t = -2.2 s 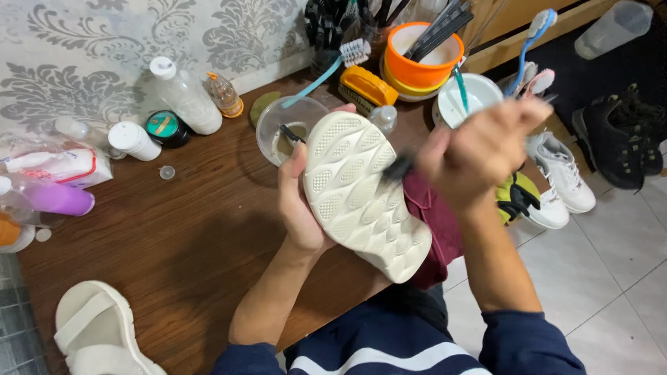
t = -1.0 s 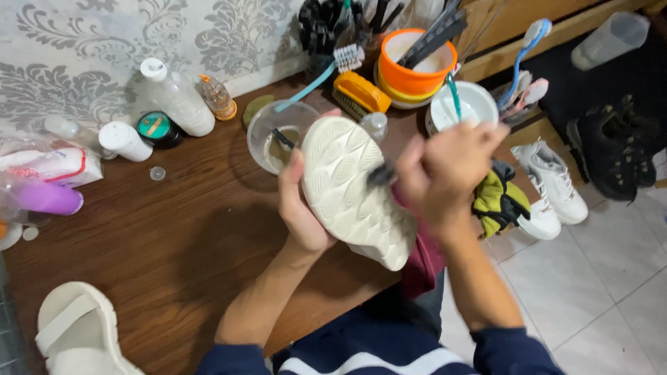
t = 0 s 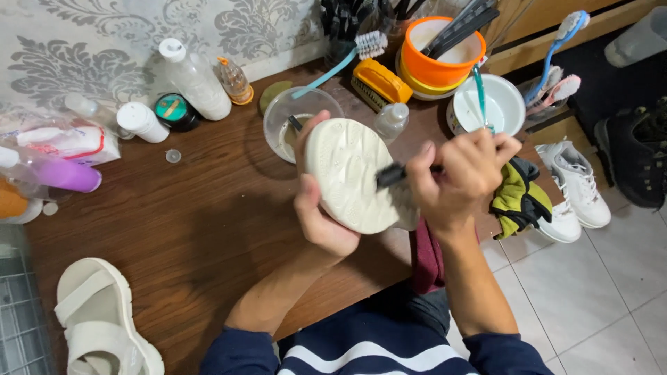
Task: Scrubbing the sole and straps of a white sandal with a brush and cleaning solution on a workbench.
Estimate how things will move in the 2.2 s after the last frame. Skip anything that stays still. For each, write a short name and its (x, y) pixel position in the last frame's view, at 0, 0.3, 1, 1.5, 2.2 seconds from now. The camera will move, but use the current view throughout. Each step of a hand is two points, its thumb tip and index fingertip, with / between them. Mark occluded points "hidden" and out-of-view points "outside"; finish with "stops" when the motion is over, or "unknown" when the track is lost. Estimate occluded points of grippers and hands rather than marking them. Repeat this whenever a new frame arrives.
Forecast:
white sandal: (356, 177) (360, 175) (366, 178) stops
black scrubbing brush: (400, 173) (397, 181) (400, 179) (400, 184) (382, 223)
left hand: (316, 176)/(326, 112) (323, 172)/(333, 109) (326, 169)/(339, 114) (329, 166)/(346, 110) (322, 169)/(338, 114)
right hand: (431, 148)/(437, 171) (427, 151)/(433, 176) (428, 150)/(439, 174) (429, 154)/(438, 176) (415, 176)/(430, 200)

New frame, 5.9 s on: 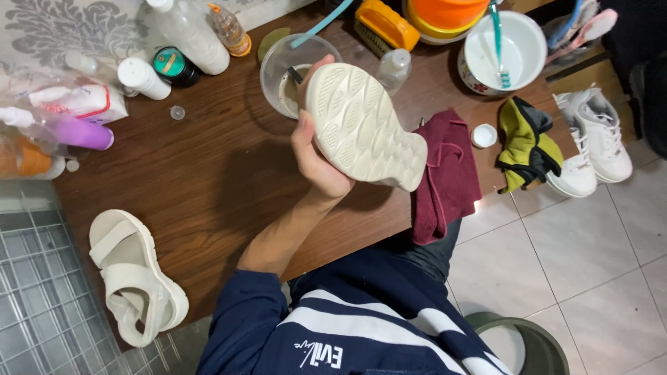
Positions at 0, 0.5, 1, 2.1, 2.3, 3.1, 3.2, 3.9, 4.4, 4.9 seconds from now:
white sandal: (362, 129) (363, 145) (367, 134) (359, 135) (359, 137) (354, 136) (357, 138) (370, 147) (374, 155) (376, 160)
black scrubbing brush: hidden hidden hidden (409, 139) (387, 148) (370, 158) (376, 151) (372, 153) (400, 132) (392, 142)
left hand: (303, 115)/(330, 64) (304, 129)/(332, 80) (302, 114)/(334, 62) (288, 99)/(315, 49) (292, 97)/(322, 55) (303, 121)/(323, 62) (296, 114)/(317, 60) (320, 108)/(354, 58) (333, 118)/(371, 65) (330, 121)/(366, 68)

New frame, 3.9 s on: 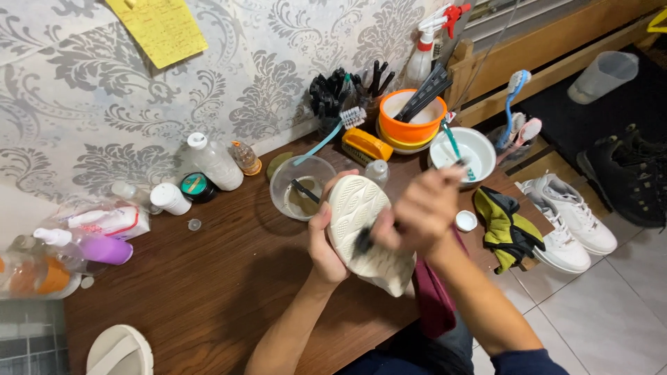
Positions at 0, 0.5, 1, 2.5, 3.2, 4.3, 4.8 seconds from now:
white sandal: (367, 232) (371, 238) (373, 241) (377, 241) (377, 242) (381, 243) (385, 242)
black scrubbing brush: (369, 237) (390, 219) (384, 227) (389, 214) (386, 212) (373, 250) (415, 192)
left hand: (324, 204)/(346, 168) (334, 211)/(359, 171) (332, 213)/(356, 174) (336, 217)/(357, 176) (329, 212)/(355, 179) (350, 225)/(380, 189) (354, 224)/(383, 186)
right hand: (385, 211)/(404, 224) (410, 193)/(426, 206) (406, 200)/(422, 213) (407, 184)/(423, 202) (417, 182)/(429, 206) (391, 210)/(409, 239) (434, 161)/(440, 198)

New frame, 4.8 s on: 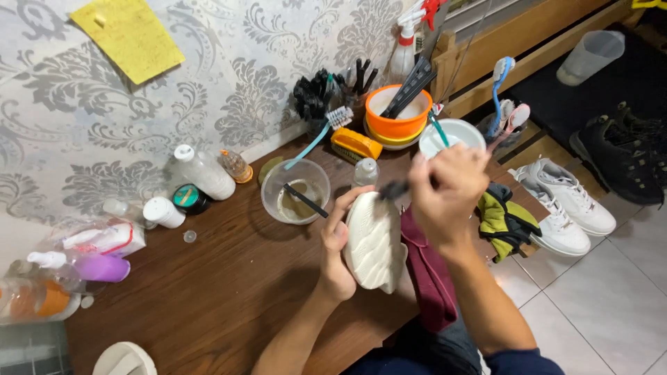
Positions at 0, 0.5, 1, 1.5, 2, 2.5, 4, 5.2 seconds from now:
white sandal: (374, 242) (377, 246) (379, 243) (377, 245) (375, 249) (370, 253) (369, 254) (373, 246)
black scrubbing brush: (401, 189) (408, 189) (403, 201) (411, 197) (407, 205) (414, 187) (411, 196) (389, 216)
left hand: (341, 226)/(369, 185) (343, 228)/(372, 188) (340, 220)/(369, 182) (335, 223)/(370, 181) (331, 223)/(367, 183) (320, 232)/(356, 187) (307, 220)/(343, 183) (315, 207)/(345, 174)
right hand: (418, 157)/(427, 193) (438, 165)/(443, 195) (431, 171)/(433, 200) (438, 170)/(445, 197) (430, 174)/(442, 201) (442, 163)/(452, 191) (436, 172)/(447, 198) (412, 185)/(425, 204)

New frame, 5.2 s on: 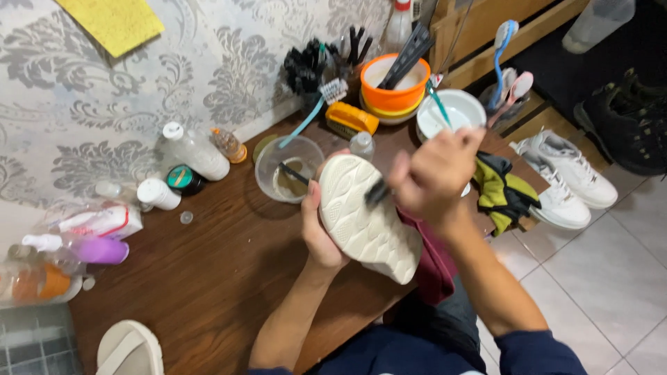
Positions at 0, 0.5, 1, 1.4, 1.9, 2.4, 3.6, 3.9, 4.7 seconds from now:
white sandal: (367, 220) (362, 217) (355, 205) (358, 211) (347, 204) (354, 209) (357, 217) stops
black scrubbing brush: (384, 189) (371, 204) (357, 231) (371, 195) (373, 205) (365, 236) (395, 187) (402, 201) (376, 239)
left hand: (307, 181)/(337, 147) (305, 179)/(331, 147) (310, 174)/(331, 145) (302, 176)/(322, 145) (295, 186)/(316, 147) (304, 173)/(330, 144) (291, 164)/(321, 147) (286, 169)/(323, 146) (292, 170)/(324, 151)
right hand: (406, 155)/(420, 176) (391, 170)/(405, 189) (368, 206)/(384, 218) (387, 166)/(401, 188) (390, 175)/(403, 195) (376, 210)/(396, 222) (417, 155)/(434, 171) (416, 173)/(437, 191) (387, 204)/(407, 229)

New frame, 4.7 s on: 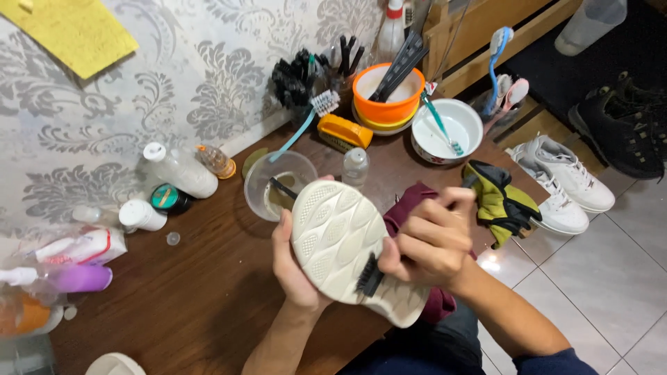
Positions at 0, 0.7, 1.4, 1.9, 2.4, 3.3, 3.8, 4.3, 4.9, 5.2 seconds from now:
white sandal: (352, 250) (356, 252) (363, 253) (360, 257) (358, 249) (363, 249) (358, 244) (357, 241) (352, 235) (345, 234)
black scrubbing brush: (375, 271) (384, 258) (402, 217) (396, 206) (391, 220) (390, 233) (387, 225) (386, 221) (374, 220) (360, 251)
left hand: (283, 198)/(318, 174) (282, 209)/(332, 180) (294, 224)/(338, 187) (303, 250)/(344, 198) (303, 239)/(339, 190) (301, 228)/(342, 187) (297, 223)/(336, 185) (296, 220)/(334, 182) (286, 199)/(314, 167) (280, 196)/(315, 169)
right hand: (386, 234)/(408, 259) (411, 227)/(425, 248) (439, 180)/(446, 209) (416, 167)/(438, 197) (424, 184)/(437, 211) (421, 195)/(433, 220) (418, 189)/(426, 214) (409, 184)/(423, 212) (391, 191)/(409, 213) (372, 225)/(398, 239)

